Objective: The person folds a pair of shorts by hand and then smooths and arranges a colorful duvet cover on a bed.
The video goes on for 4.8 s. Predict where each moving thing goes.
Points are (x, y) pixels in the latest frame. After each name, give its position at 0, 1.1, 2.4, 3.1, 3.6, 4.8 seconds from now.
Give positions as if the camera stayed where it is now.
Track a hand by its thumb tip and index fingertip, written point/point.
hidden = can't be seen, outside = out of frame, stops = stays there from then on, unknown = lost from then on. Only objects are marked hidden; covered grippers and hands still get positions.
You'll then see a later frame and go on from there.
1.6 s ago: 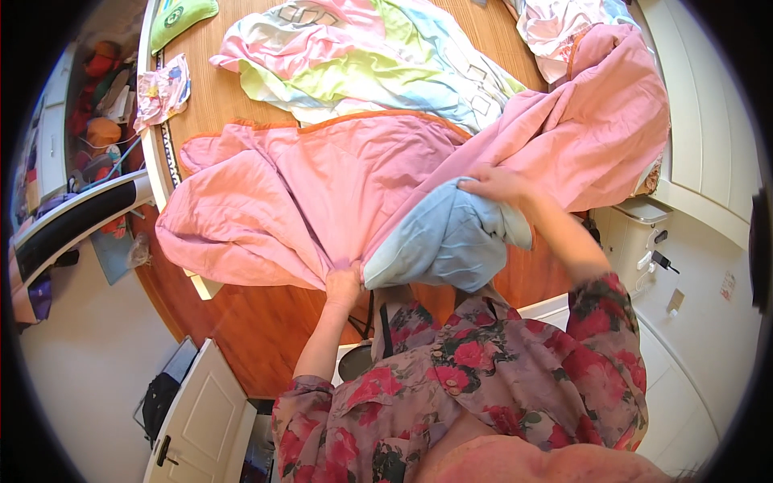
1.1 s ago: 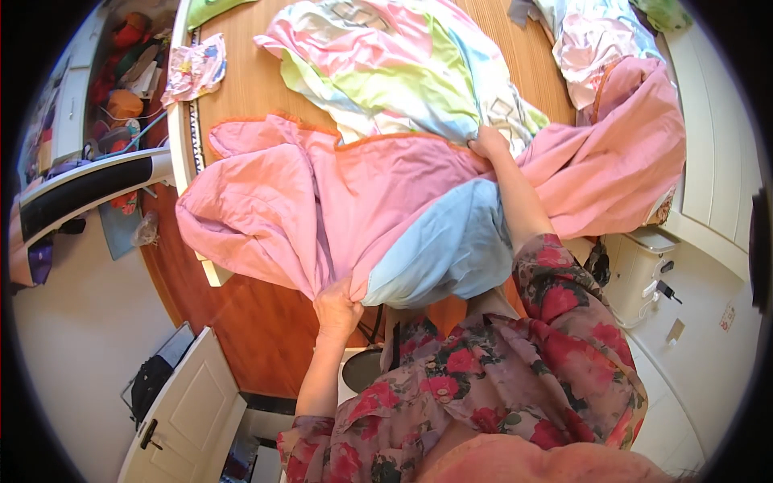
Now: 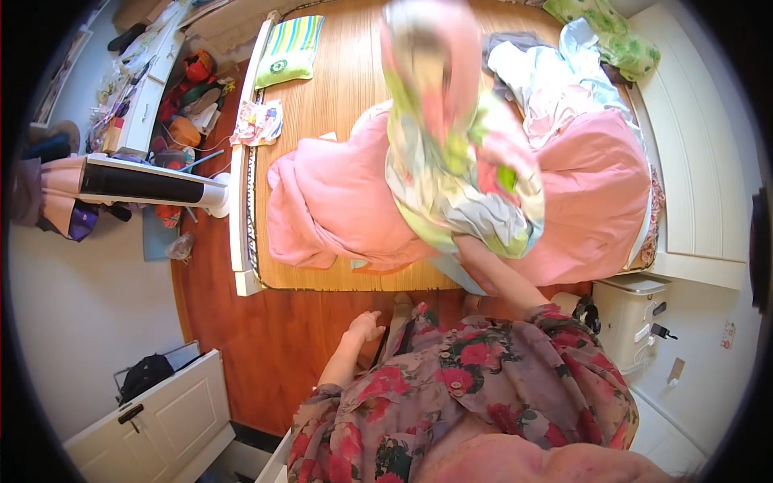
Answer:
colorful patterned duvet cover: (453, 145) (428, 202) (418, 221) (431, 204) (432, 267) (382, 272)
left hand: (382, 327)/(379, 309) (357, 246)/(375, 249) (334, 224)/(345, 223) (344, 225)/(356, 223) (293, 282)/(307, 260) (325, 288)/(334, 289)
right hand: (462, 253)/(459, 238) (383, 291)/(383, 298) (459, 248)/(454, 250) (465, 247)/(457, 247) (507, 329)/(503, 308) (379, 368)/(375, 364)

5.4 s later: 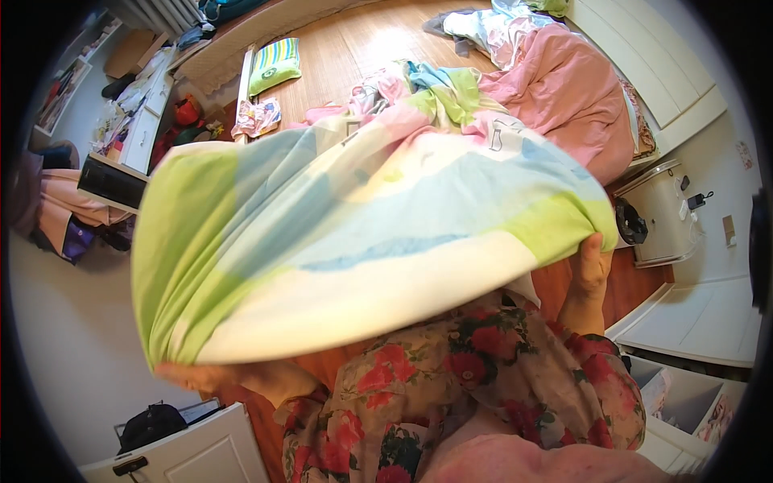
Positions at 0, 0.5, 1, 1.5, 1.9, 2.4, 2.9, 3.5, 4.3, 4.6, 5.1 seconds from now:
colorful patterned duvet cover: (374, 205) (415, 204) (447, 164) (434, 162) (473, 153) (463, 202) (469, 218) (458, 208) (418, 206) (429, 210) (419, 158)
left hand: (179, 328)/(170, 314) (176, 358)/(174, 329) (274, 217)/(284, 213) (275, 213)/(283, 213) (236, 227)/(244, 219) (351, 208)/(348, 213) (459, 183)/(461, 190) (255, 131)/(276, 114) (381, 294)/(376, 289) (340, 285)/(347, 279) (228, 241)/(241, 202)
right hand: (580, 222)/(563, 196) (522, 254)/(507, 242) (514, 199)/(508, 207) (476, 135)/(478, 141) (639, 173)/(624, 164) (638, 265)/(621, 248) (595, 322)/(578, 306) (586, 281)/(573, 277) (495, 249)/(510, 224) (520, 262)/(514, 249) (574, 3)/(575, 4)

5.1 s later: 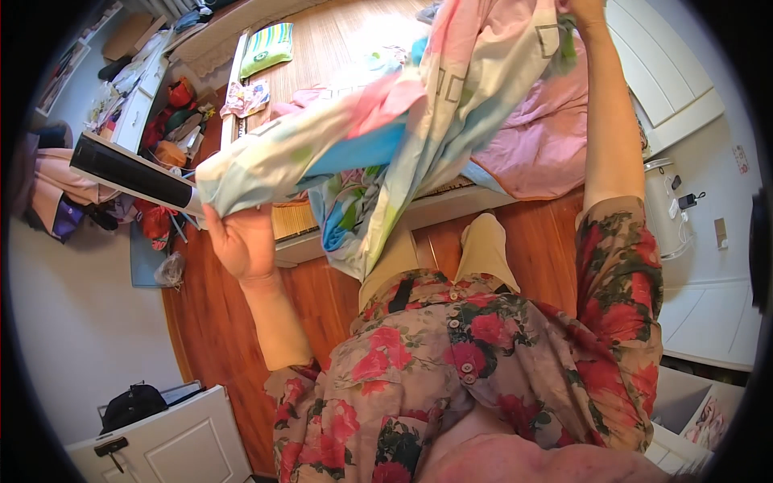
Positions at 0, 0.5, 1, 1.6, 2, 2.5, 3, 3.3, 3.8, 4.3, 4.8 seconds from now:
colorful patterned duvet cover: (399, 133) (391, 125) (401, 152) (388, 151) (413, 133) (427, 131) (428, 122) (413, 126) (427, 120) (415, 144) (429, 157)
left hand: (203, 206)/(218, 167) (284, 145)/(311, 114) (267, 334)/(249, 264) (262, 178)/(248, 175) (398, 201)/(393, 182) (392, 180)/(383, 180) (291, 160)/(292, 159) (314, 190)/(320, 194) (340, 265)/(352, 256) (303, 242)/(303, 234) (359, 220)/(349, 206)
right hand: outside (436, 182)/(434, 172) (455, 100)/(451, 87) (450, 140)/(447, 130) (482, 174)/(486, 184) (483, 164)/(473, 164) (562, 51)/(571, 51) (487, 160)/(487, 153) (423, 153)/(420, 155) (531, 176)/(510, 168) (491, 245)/(483, 264)

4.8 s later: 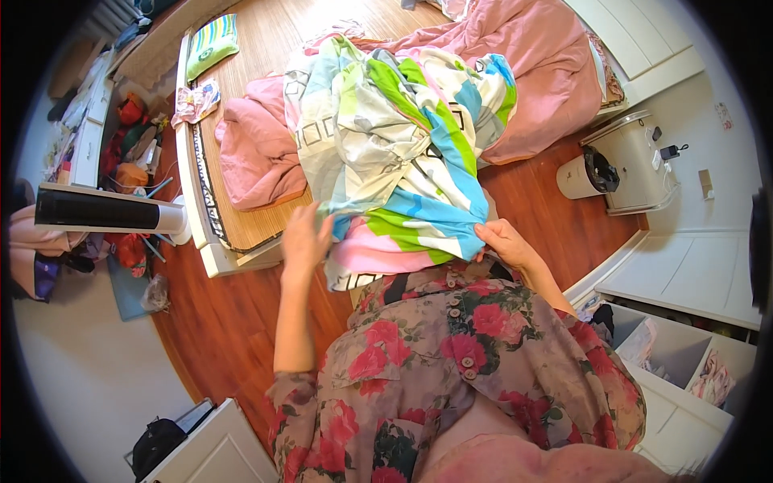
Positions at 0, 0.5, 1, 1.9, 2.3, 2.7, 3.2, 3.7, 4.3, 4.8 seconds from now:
colorful patterned duvet cover: (399, 145) (400, 158) (381, 168) (357, 203) (412, 196) (426, 173) (404, 183) (426, 162) (392, 205) (406, 191)
left hand: (332, 219)/(318, 205) (317, 119)/(320, 120) (139, 177)/(148, 155) (230, 248)/(257, 205) (399, 119)/(387, 74) (452, 245)/(462, 223) (144, 383)/(133, 333) (93, 258)/(101, 240) (164, 185)/(176, 188) (381, 204)/(367, 176)
right hand: (478, 228)/(471, 247) (505, 226)/(496, 243) (557, 183)/(545, 185) (425, 145)/(407, 137) (702, 208)/(693, 190) (435, 233)/(436, 213) (456, 123)/(459, 100) (578, 58)/(567, 53) (566, 189)/(561, 188) (481, 212)/(487, 193)

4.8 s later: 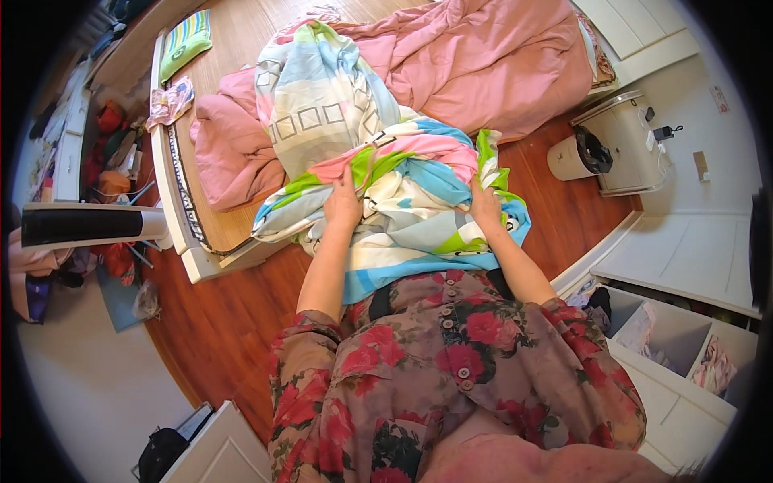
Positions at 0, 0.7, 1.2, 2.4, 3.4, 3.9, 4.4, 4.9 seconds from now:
colorful patterned duvet cover: (386, 181) (358, 152) (370, 213) (291, 126) (336, 108) (353, 104) (345, 105) (347, 122)
left hand: (363, 195)/(346, 167) (108, 251)/(121, 220) (222, 293)/(204, 270) (134, 318)/(143, 304) (291, 109)/(278, 100) (396, 147)/(389, 140) (374, 142)/(373, 148) (365, 260)/(353, 275)
right hand: (468, 198)/(473, 177) (638, 166)/(639, 150) (593, 230)/(587, 219) (359, 135)/(352, 122) (460, 198)/(457, 196) (449, 201)/(448, 194) (418, 241)/(418, 236) (410, 156)/(413, 135)

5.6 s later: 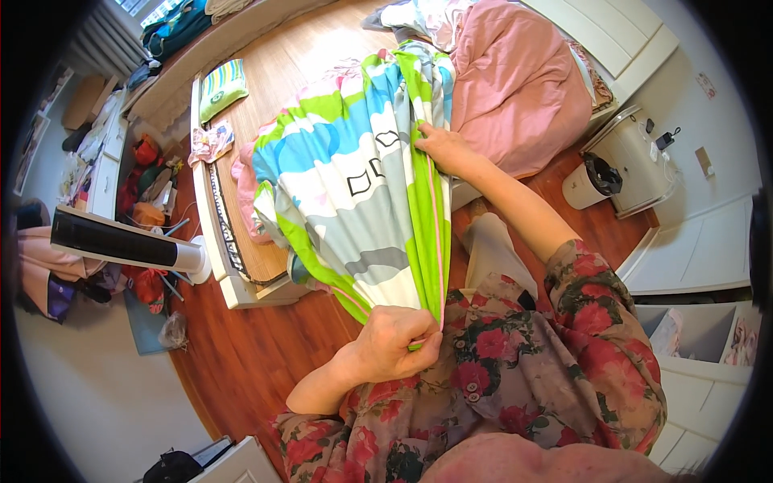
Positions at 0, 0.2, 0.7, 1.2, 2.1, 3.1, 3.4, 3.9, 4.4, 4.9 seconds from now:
colorful patterned duvet cover: (356, 175) (356, 177) (447, 176) (428, 167) (406, 176) (475, 178) (455, 193) (422, 188) (374, 181) (365, 195)
left hand: (437, 335)/(425, 337) (436, 338)/(424, 340) (414, 333)/(393, 330) (254, 234)/(253, 229) (442, 300)/(442, 297) (394, 263)/(401, 246) (295, 261)/(287, 251) (253, 254)/(244, 246) (459, 251)/(450, 252) (409, 253)/(414, 236)
right hand: (432, 150)/(421, 145) (435, 142)/(429, 139) (621, 128)/(615, 116) (574, 182)/(577, 178) (500, 225)/(499, 222) (708, 239)/(705, 226) (711, 254)/(708, 237) (638, 193)/(628, 188) (476, 261)/(472, 241) (491, 241)/(487, 248)

